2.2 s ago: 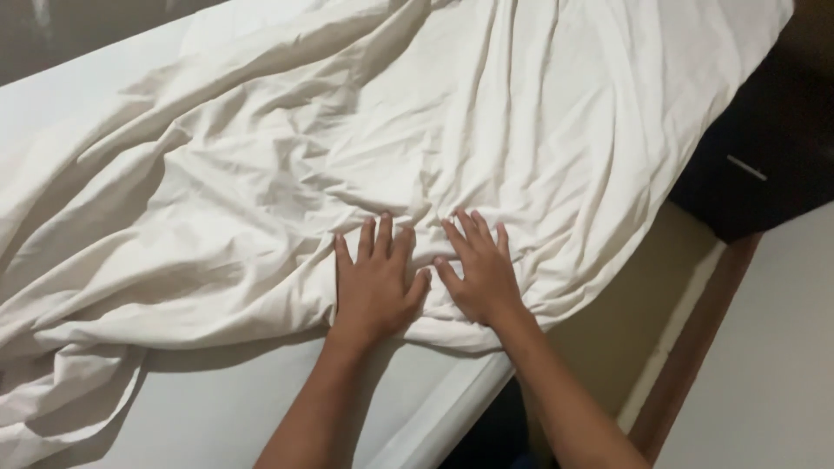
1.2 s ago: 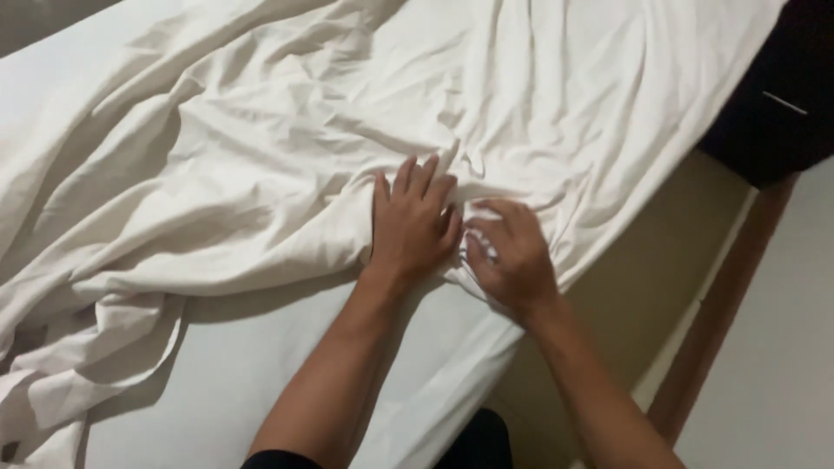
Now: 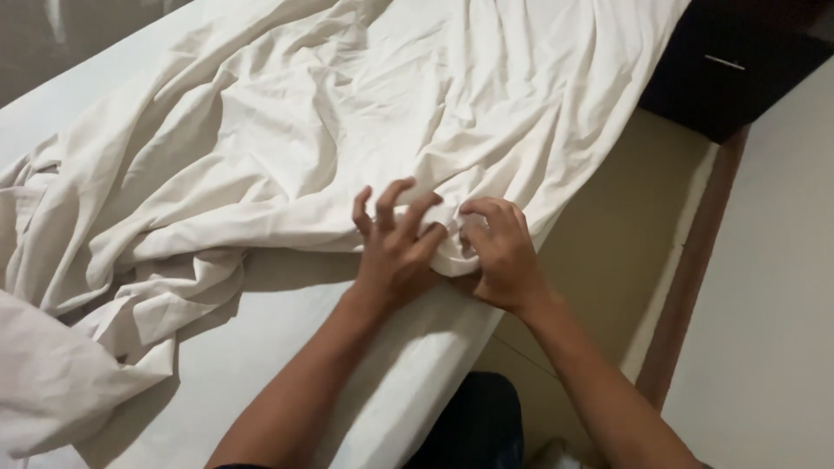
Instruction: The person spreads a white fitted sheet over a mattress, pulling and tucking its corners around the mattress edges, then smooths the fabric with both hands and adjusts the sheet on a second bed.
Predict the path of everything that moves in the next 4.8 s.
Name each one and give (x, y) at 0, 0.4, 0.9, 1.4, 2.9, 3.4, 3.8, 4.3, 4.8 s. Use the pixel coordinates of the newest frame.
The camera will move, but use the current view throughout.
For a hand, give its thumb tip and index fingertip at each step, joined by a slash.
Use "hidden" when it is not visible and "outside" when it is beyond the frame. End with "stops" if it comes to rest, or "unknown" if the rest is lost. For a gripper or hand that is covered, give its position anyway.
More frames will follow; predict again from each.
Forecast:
white fitted sheet: (378, 130) (372, 136) (369, 134) (359, 118) (341, 140) (324, 179) (302, 208) (271, 250) (266, 266)
left hand: (439, 237)/(436, 234) (404, 263)/(421, 213) (411, 313)/(432, 247) (373, 236)/(356, 186) (359, 252)/(369, 222) (324, 303)/(331, 272) (274, 403)/(293, 387) (256, 426)/(261, 413) (272, 406)/(270, 372)
right hand: (454, 261)/(466, 239) (501, 308)/(494, 290) (497, 326)/(494, 306) (391, 228)/(399, 177) (379, 317)/(386, 289) (412, 352)/(412, 344) (411, 372)/(414, 362) (340, 391)/(326, 384) (321, 409)/(323, 387)

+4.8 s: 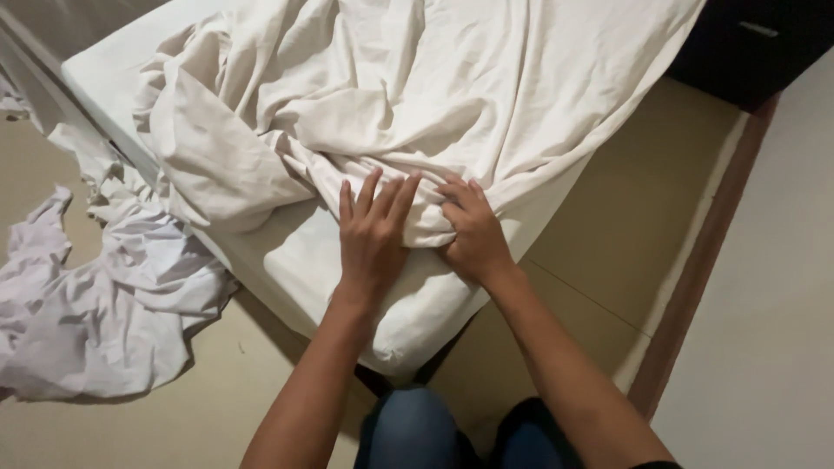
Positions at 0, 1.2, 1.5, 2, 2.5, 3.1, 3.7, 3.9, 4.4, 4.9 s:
white fitted sheet: (417, 91) (408, 78) (405, 85) (416, 115) (410, 134) (397, 134) (406, 156) (397, 161) stops
left hand: (405, 213)/(415, 172) (406, 235)/(403, 188) (417, 235)/(402, 189) (384, 295)/(398, 264) (384, 366)/(384, 332) (355, 294)/(362, 267) (353, 389)/(345, 375) (348, 369)/(349, 345) (374, 340)/(375, 334) (373, 397)/(370, 381)
right hand: (436, 228)/(438, 211) (449, 217)/(442, 197) (450, 213)/(448, 200) (451, 268)/(470, 265) (471, 329)/(476, 312) (396, 308)/(403, 278) (413, 386)/(408, 370) (413, 373)/(417, 358) (430, 335)/(426, 322) (429, 381)/(417, 370)

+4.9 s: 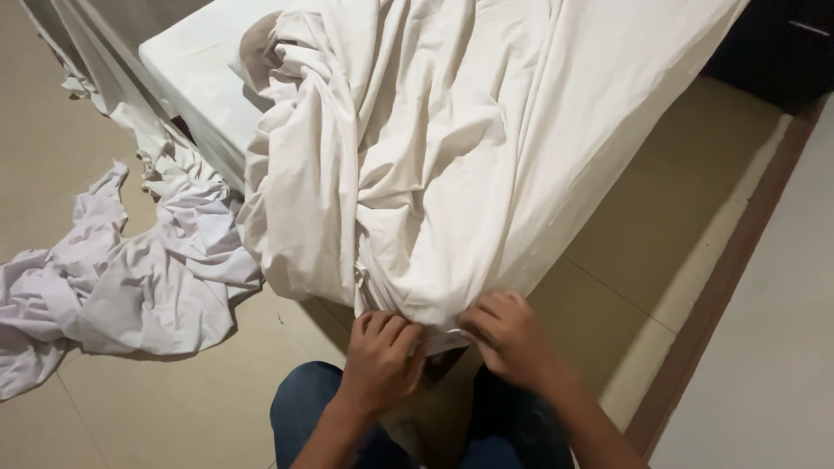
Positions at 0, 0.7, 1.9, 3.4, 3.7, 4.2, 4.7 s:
white fitted sheet: (456, 130) (456, 133) (441, 114) (387, 76) (390, 69) (391, 64) (396, 16)
left hand: (422, 346)/(420, 330) (420, 302)/(422, 289) (400, 232)/(399, 208) (323, 118)/(338, 83) (321, 118)/(335, 85) (318, 115)/(334, 87) outside
right hand: (472, 336)/(462, 324) (480, 295)/(470, 286) (445, 259)/(447, 214) (343, 159)/(395, 132) (342, 158)/(389, 131) (343, 160)/(386, 137) (367, 78)/(419, 70)

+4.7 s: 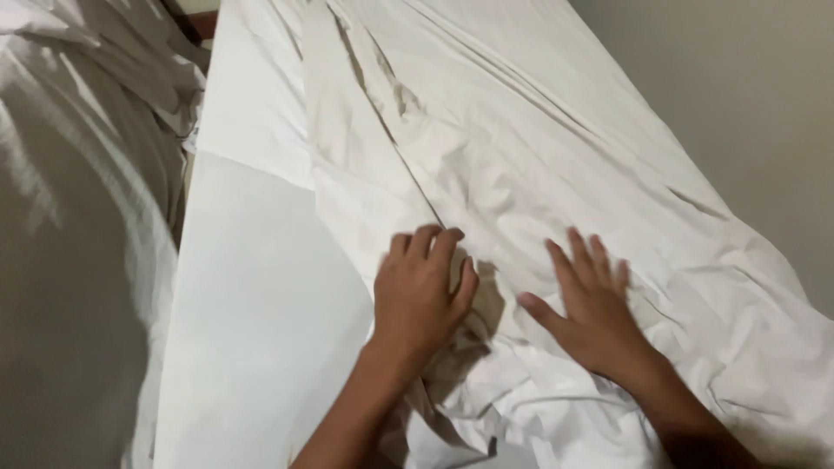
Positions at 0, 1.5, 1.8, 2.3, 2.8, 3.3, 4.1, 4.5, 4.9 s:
white fitted sheet: (528, 221) (497, 141) (514, 171) (509, 251) (474, 317) (466, 369) (449, 410) (381, 450) outside
left hand: (469, 266)/(459, 235) (434, 236)/(425, 218) (442, 237)/(432, 216) (379, 295)/(377, 249) (340, 441)/(344, 395) (288, 445)/(282, 430) outside outside outside
right hand: (524, 299)/(553, 243) (460, 275)/(470, 239) (465, 279)/(476, 246) (407, 376)/(435, 342) (376, 463)/(381, 429) outside/(383, 451) outside outside outside

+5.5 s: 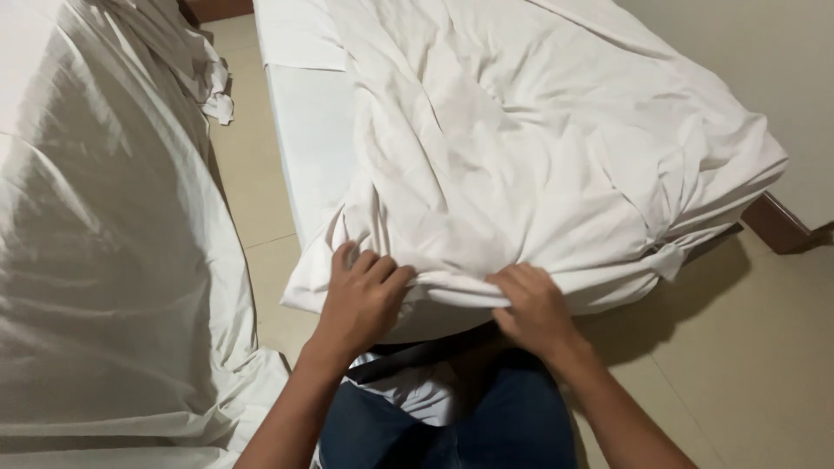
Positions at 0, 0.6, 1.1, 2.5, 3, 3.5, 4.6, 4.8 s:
white fitted sheet: (528, 143) (534, 160) (507, 165) (512, 173) (526, 169) (534, 155) (541, 152) (526, 149)
left hand: (401, 286)/(410, 274) (395, 310)/(384, 288) (584, 306)/(579, 293) (633, 296)/(650, 276) (598, 238)/(602, 231) (509, 199)/(510, 194) (435, 238)/(444, 219) (393, 259)/(396, 234)
right hand: (501, 308)/(490, 280) (469, 320)/(474, 297) (641, 300)/(635, 285) (650, 311)/(659, 290) (627, 267)/(637, 267) (605, 253)/(610, 236) (527, 244)/(530, 233) (451, 253)/(454, 234)

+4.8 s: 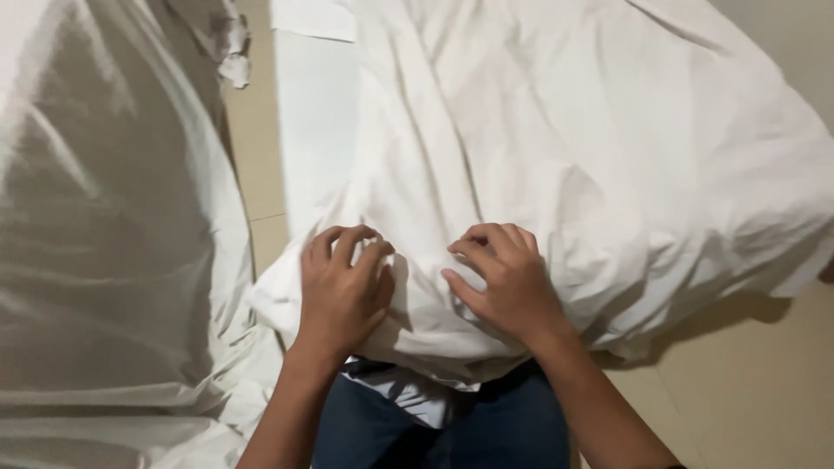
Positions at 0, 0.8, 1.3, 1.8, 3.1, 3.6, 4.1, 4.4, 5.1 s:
white fitted sheet: (547, 163) (510, 199) (467, 216) (445, 179) (403, 190) (390, 167) (290, 215) (299, 206) (383, 173)
left hand: (383, 273)/(388, 248) (324, 335)/(331, 322) (249, 360)/(249, 343) (251, 271)/(244, 259) (199, 321)/(187, 310) (242, 259)/(242, 261) (137, 380)/(133, 383) (159, 354)/(145, 352) (289, 273)/(297, 277)
right hand: (449, 272)/(454, 251) (382, 315)/(391, 305) (365, 332)/(373, 322) (302, 226)/(299, 218) (288, 253)/(304, 247) (266, 222)/(269, 222) (140, 321)/(142, 324) (161, 302)/(151, 297) (268, 211)/(278, 209)

